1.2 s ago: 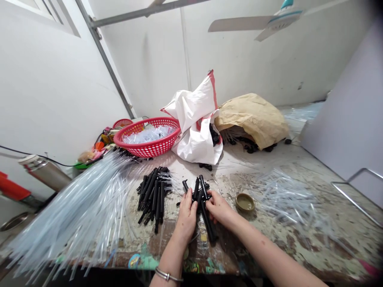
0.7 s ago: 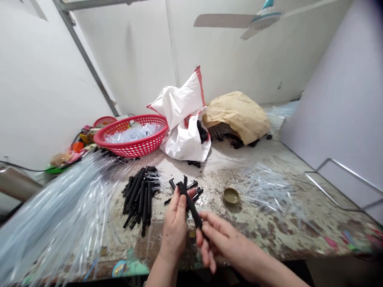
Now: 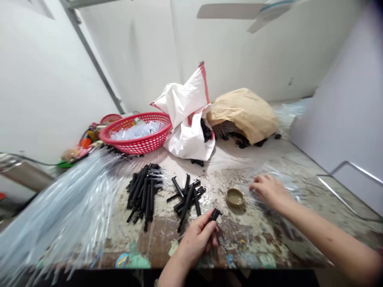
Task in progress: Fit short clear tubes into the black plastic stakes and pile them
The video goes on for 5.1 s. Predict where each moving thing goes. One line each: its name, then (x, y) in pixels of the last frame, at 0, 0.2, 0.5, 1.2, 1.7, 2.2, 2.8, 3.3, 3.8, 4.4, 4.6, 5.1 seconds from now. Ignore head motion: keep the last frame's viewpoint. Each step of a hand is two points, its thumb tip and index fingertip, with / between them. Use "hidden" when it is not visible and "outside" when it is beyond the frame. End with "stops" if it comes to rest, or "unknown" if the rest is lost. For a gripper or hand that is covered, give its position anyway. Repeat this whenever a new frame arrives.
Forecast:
black plastic stake: (210, 223) (209, 223) (206, 228) (206, 229) (200, 227) (201, 226) (205, 226) (176, 215) (155, 223) (127, 236) stops
black plastic stake: (197, 203) (197, 203) (197, 203) (197, 203) (197, 203) (197, 203) (197, 203) (197, 203) (204, 208) (213, 213) (244, 234) (212, 223)
short clear tube: hidden (251, 189) (250, 171) (232, 193) (215, 208) (211, 209) (214, 213) hidden hidden hidden hidden hidden
left hand: (217, 223)/(219, 211) (213, 222)/(215, 209) (210, 220)/(212, 208) (209, 223)/(212, 210) (201, 217)/(204, 205) (201, 218)/(206, 207) (206, 220)/(211, 209) (176, 213)/(172, 198) unknown
right hand: (256, 188)/(250, 190) (254, 186)/(250, 187) (253, 173)/(248, 172) (237, 193)/(237, 198) (219, 208)/(218, 214) (216, 210)/(216, 216) (217, 213)/(218, 223) (233, 219)/(225, 211) (204, 225)/(199, 215) (214, 218)/(210, 220) (238, 221)/(230, 230) (262, 186)/(261, 191)

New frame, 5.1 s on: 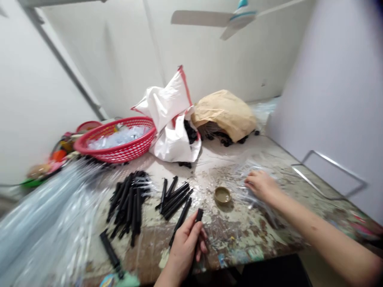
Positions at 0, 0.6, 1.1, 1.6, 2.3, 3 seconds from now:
black plastic stake: (197, 228) (193, 233) (194, 233) (191, 233) (189, 234) (192, 232)
short clear tube: (245, 183) (224, 187) (222, 194) (204, 207) (201, 212) (202, 216)
left hand: (201, 222)/(201, 211) (194, 224)/(198, 210) (196, 224)/(195, 208) (193, 223)/(196, 210) (189, 223)/(190, 210) (193, 225)/(196, 211)
right hand: (246, 182)/(246, 186) (231, 191)/(229, 189) (227, 190)/(227, 196) (211, 208)/(209, 211) (208, 212)/(207, 215) (205, 218)/(205, 225)

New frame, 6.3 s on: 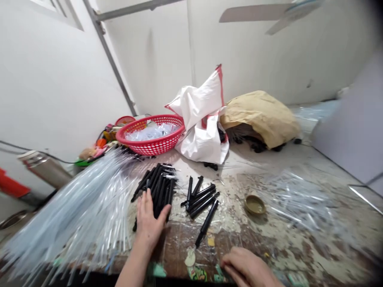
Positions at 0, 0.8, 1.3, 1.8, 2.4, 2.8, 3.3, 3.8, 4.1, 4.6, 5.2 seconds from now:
black plastic stake: (136, 221) (140, 209) stops
black plastic stake: (189, 192) (192, 184) (190, 179) (222, 226) (223, 232) (224, 234) (220, 234) stops
short clear tube: hidden hidden hidden (271, 183) (258, 196) (254, 199) (235, 211) (231, 211) (231, 211) (230, 215) (229, 214)
left hand: (162, 203)/(148, 190) (191, 186)/(188, 186) (194, 182)/(188, 175) (226, 222)/(223, 212) (224, 223)/(221, 209) (227, 226)/(222, 209) (221, 222)/(227, 219) (221, 222)/(224, 216) (220, 222)/(225, 221) (222, 224)/(228, 226) (225, 225)/(226, 216)

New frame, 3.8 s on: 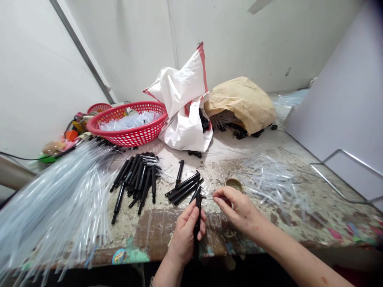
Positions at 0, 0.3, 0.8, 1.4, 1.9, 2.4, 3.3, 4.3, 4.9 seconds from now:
black plastic stake: (197, 218) (198, 218) (199, 218) (199, 216) (131, 189) (125, 213) stops
black plastic stake: hidden hidden hidden (183, 185) (181, 185) (190, 177) (191, 199) (191, 206) (188, 207)
short clear tube: (209, 197) (210, 197) (209, 200) (208, 199) (141, 173) hidden hidden hidden hidden
short clear tube: hidden hidden hidden hidden hidden hidden (240, 168) (232, 183) (204, 184)
left hand: (200, 208)/(203, 202) (199, 208)/(204, 206) (201, 210)/(207, 211) (204, 210)/(206, 201) (132, 183)/(133, 176) (179, 191)/(174, 172) (194, 196)/(193, 190) (193, 200)/(193, 186) (190, 200)/(190, 188)
right hand: (217, 198)/(216, 202) (217, 197)/(215, 201) (213, 203)/(213, 211) (212, 201)/(211, 210) (196, 178)/(192, 181) (197, 182)/(200, 184) (244, 172)/(241, 172) (240, 183)/(238, 186) (210, 186)/(206, 188)

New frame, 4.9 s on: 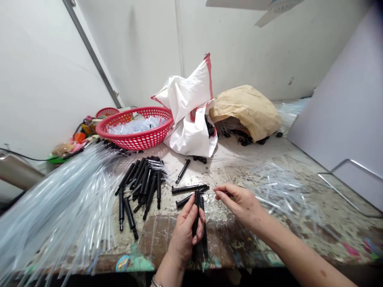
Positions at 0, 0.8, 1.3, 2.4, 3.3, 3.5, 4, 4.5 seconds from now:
black plastic stake: (196, 214) (200, 215) (194, 214) (117, 203) stops
black plastic stake: (204, 227) (204, 227) (204, 227) (210, 217) (203, 221) (205, 222) (204, 222) (201, 221)
short clear tube: (211, 190) (209, 198) (203, 194) hidden hidden hidden hidden hidden
short clear tube: hidden hidden hidden hidden (241, 181) (241, 191) (224, 197) (214, 201)
left hand: (197, 206)/(197, 194) (203, 209)/(203, 196) (196, 208)/(191, 193) (204, 201)/(202, 191) (207, 209)/(209, 201) (207, 210)/(209, 200) (207, 211)/(208, 201) (204, 210)/(209, 205)
right hand: (218, 193)/(214, 194) (212, 198)/(213, 207) (214, 194)/(209, 192) (230, 215)/(229, 219) (245, 182)/(241, 183) (245, 190)/(244, 195) (231, 197)/(228, 199) (221, 202)/(219, 205)

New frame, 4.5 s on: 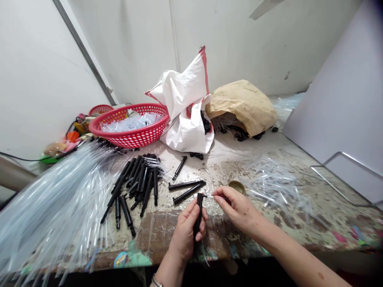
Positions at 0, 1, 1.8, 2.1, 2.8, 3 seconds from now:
black plastic stake: (197, 216) (201, 217) (139, 188) (140, 189) (151, 193) (151, 193)
black plastic stake: (188, 193) (188, 193) (185, 196) (187, 192) (201, 218) (200, 214)
short clear tube: (209, 196) (212, 200) (148, 168) (145, 172) (149, 174) (149, 174)
left hand: (200, 206)/(205, 201) (204, 207)/(209, 205) (140, 182)/(140, 176) (142, 179)/(133, 169) (199, 199)/(200, 192) (200, 198)/(202, 192)
right hand: (217, 197)/(215, 200) (213, 200)/(216, 210) (198, 195)/(190, 194) (194, 195)/(192, 196) (250, 178)/(247, 180) (246, 179)/(245, 182)

